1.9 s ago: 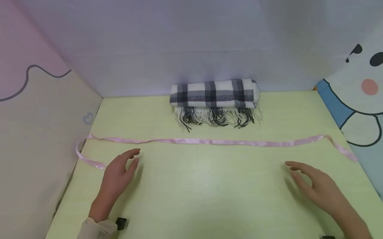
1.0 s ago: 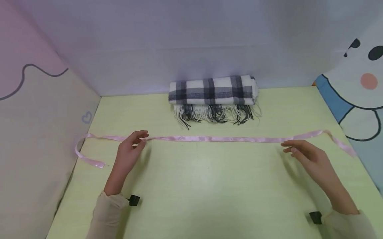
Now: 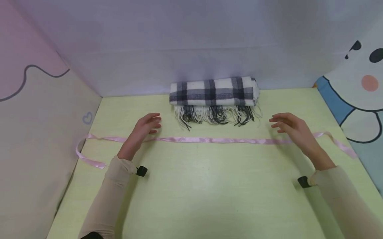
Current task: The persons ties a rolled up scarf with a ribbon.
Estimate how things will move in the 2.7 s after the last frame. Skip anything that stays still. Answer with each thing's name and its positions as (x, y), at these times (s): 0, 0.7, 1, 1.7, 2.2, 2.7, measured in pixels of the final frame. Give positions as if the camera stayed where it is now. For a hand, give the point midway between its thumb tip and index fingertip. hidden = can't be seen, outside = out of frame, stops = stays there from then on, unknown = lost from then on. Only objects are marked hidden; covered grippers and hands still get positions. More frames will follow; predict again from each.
left hand: (158, 118) (162, 100) (163, 96) (168, 95) (171, 96) (174, 98)
right hand: (273, 119) (262, 101) (264, 95) (267, 87) (258, 89) (256, 89)

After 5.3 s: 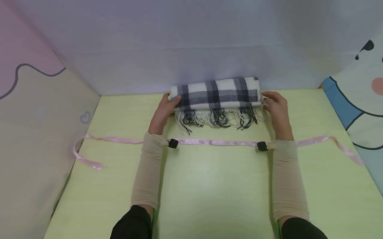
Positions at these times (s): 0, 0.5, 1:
right hand: (263, 95) (260, 90) (250, 88)

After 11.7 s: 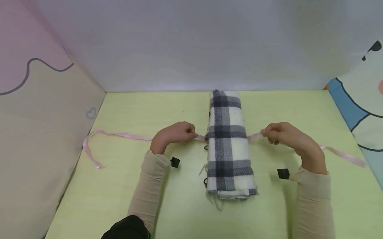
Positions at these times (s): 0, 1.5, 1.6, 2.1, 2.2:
left hand: (193, 137) (180, 128) (182, 126) (195, 126) unknown
right hand: (264, 136) (265, 127) (259, 126) (240, 120) unknown

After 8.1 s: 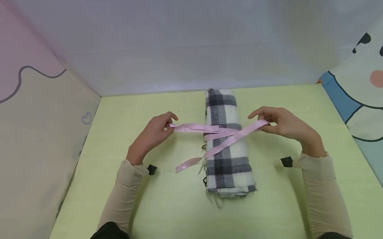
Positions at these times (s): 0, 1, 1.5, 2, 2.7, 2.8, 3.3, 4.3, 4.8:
left hand: (174, 124) (160, 123) (149, 122) (144, 120) (133, 119) (131, 120) (133, 124) (161, 126) (191, 129)
right hand: (253, 124) (264, 113) (271, 111) (276, 112) (287, 115) (288, 116) (287, 124) (263, 133) (248, 131)

